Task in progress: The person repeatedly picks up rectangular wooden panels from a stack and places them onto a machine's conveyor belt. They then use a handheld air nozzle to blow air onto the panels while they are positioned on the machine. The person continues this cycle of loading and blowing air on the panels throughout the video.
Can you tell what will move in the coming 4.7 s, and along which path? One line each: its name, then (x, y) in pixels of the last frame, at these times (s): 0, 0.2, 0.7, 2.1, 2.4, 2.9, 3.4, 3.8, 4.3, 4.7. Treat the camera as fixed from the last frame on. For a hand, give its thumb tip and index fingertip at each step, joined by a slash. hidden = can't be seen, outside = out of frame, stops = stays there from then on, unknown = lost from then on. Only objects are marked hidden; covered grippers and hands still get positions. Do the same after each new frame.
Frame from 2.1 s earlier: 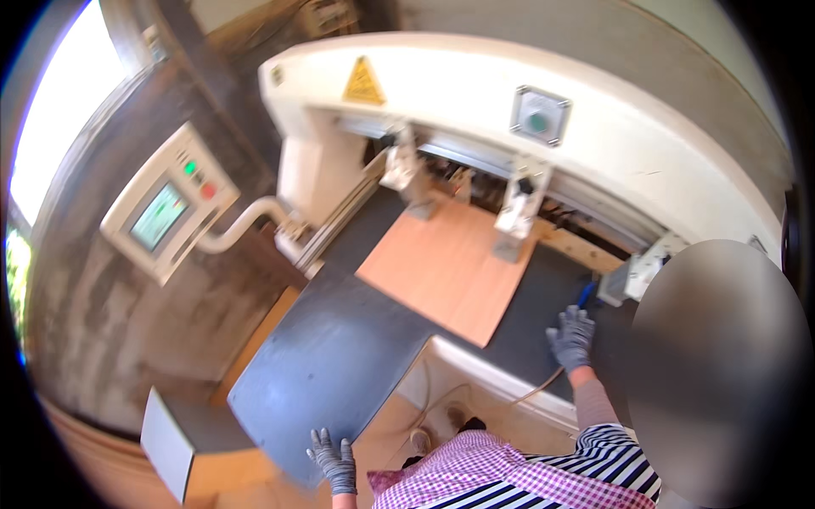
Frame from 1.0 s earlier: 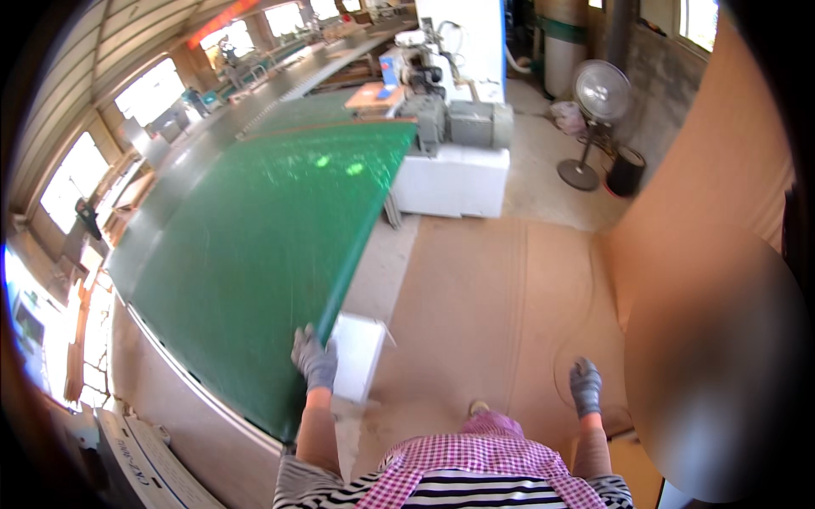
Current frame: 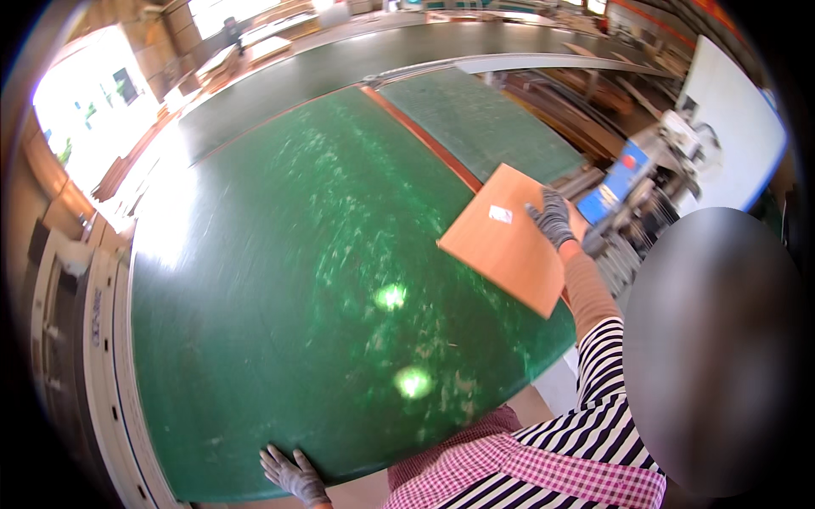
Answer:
large square wooden panel with white label: (512, 237) (502, 255) (386, 467) hidden hidden (127, 498) (109, 433) (99, 439) stops
left hand: (297, 453)/(268, 448) (343, 479)/(318, 494) (406, 498)/(397, 485) unknown
right hand: (526, 206)/(544, 188) (511, 209)/(530, 196) (383, 388)/(384, 347) unknown

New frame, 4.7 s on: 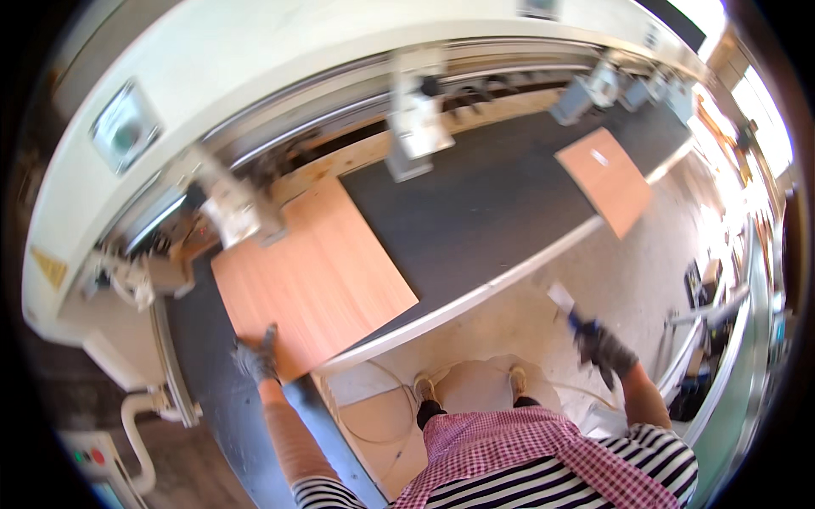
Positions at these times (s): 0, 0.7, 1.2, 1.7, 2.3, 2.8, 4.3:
large square wooden panel: (312, 277) (512, 196) hidden hidden hidden hidden hidden
large square wooden panel with white label: (605, 178) (597, 183) (579, 188) stops
blue air blow gun with hose: (582, 326) (639, 214) (604, 215) hidden hidden hidden (531, 270)
left hand: (275, 330)/(232, 338) (510, 248)/(462, 252) (573, 259)/(559, 248) (617, 277)/(612, 256) (683, 471)/(696, 458) (682, 505)/(690, 495) outside
right hand: (580, 337)/(580, 340) (629, 209)/(625, 206) (599, 214)/(591, 222) (675, 434)/(676, 425) unknown

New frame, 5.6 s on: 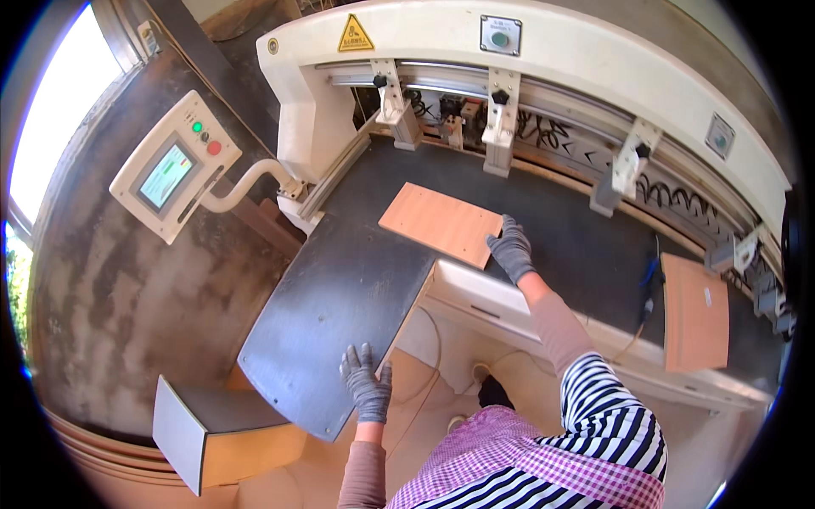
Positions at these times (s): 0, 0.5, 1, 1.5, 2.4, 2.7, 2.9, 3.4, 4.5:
small rectangular wooden panel: (441, 224) (445, 226) (443, 211) (443, 182) (426, 145) stops
white sliding clamp with black knob: (500, 122) (497, 113) (461, 92) (278, 329) stops
left hand: (387, 367)/(364, 348) (469, 259)/(452, 227) (461, 235)/(448, 201) (456, 197)/(450, 166) outside unknown
right hand: (488, 232)/(501, 220) (509, 107)/(501, 94) (465, 95)/(477, 87) (522, 214)/(524, 193) (441, 173)/(436, 155) (298, 466)/(288, 456) outside unknown

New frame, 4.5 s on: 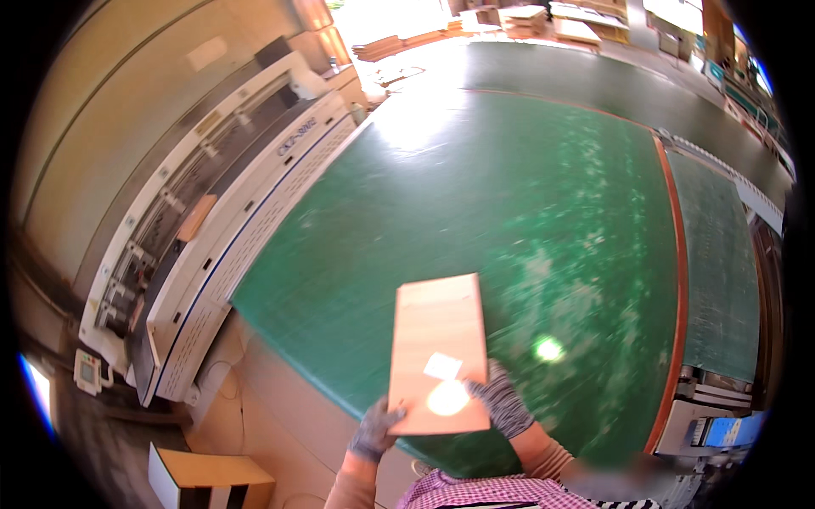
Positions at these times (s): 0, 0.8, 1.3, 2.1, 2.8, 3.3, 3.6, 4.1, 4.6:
small rectangular wooden panel: (439, 354) (169, 463) (173, 487) hidden hidden hidden hidden (165, 495) (165, 495)
small rectangular wooden panel: hidden hidden hidden hidden (762, 374) (730, 375) (676, 392) (288, 474) (189, 503)
left hand: (413, 413)/(411, 389) (199, 485)/(196, 485) (193, 499)/(194, 500) (330, 425)/(334, 410) (466, 348)/(460, 316) (409, 415)/(383, 398) (431, 437)/(420, 431) (295, 481)/(299, 469) outside
right hand: (466, 378)/(475, 363) (262, 412)/(267, 411) (270, 407)/(274, 407) (476, 480)/(489, 469) (711, 398)/(727, 393) (741, 366)/(745, 380) (685, 367)/(700, 364) (324, 445)/(317, 424) (261, 394)/(263, 385)

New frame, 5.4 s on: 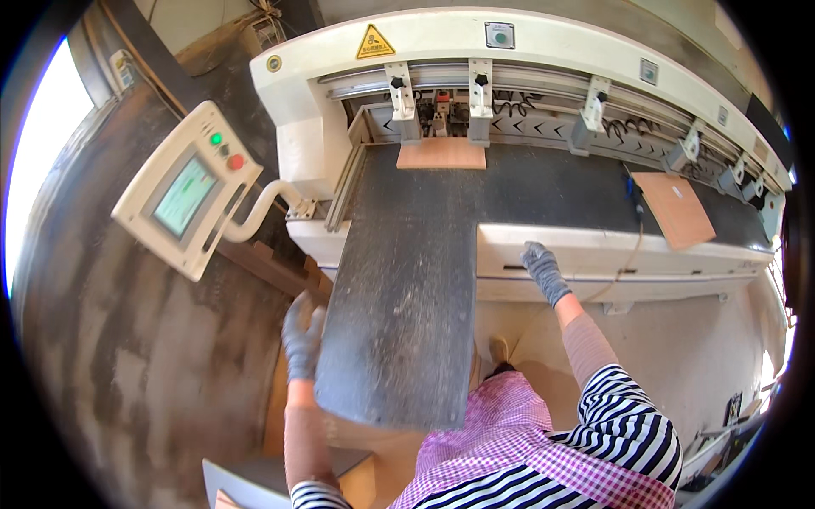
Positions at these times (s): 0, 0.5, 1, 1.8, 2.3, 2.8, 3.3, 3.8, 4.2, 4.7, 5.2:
small rectangular wooden panel: (441, 154) (441, 162) (448, 202) (443, 166) (470, 168) stops
left hand: (319, 312)/(306, 297) (403, 171)/(389, 172) (455, 247)/(434, 226) (431, 183)/(429, 166) (447, 443)/(423, 447) unknown
right hand: (519, 254)/(523, 246) (477, 175)/(486, 176) (444, 218)/(440, 202) (450, 177)/(446, 162) (508, 54)/(508, 38) (455, 496)/(441, 495) unknown

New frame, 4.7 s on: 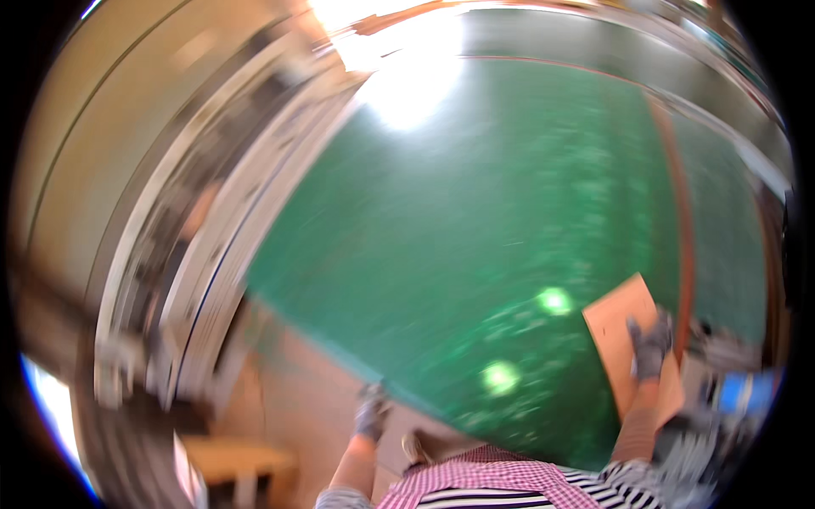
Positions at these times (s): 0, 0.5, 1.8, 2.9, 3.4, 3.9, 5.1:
blue air blow gun with hose: (204, 223) (204, 223) (204, 223) (205, 239) (189, 265) (183, 263) (225, 220)
small rectangular wooden panel: (158, 304) (158, 304) (158, 304) (158, 304) (158, 304) (165, 309) (197, 239)
small rectangular wooden panel: (633, 352) (267, 438) hidden hidden hidden hidden hidden
left hand: (381, 387)/(380, 381) (298, 434)/(303, 427) (174, 432)/(174, 442) (162, 360)/(156, 363) (155, 348)/(153, 352) (159, 317)/(156, 326) (198, 243)/(193, 247)
right hand: (635, 325)/(662, 311) (314, 400)/(310, 381) (194, 281)/(197, 272) (197, 237)/(199, 237) (184, 268)/(187, 267) (182, 264)/(184, 263) (217, 219)/(220, 220)

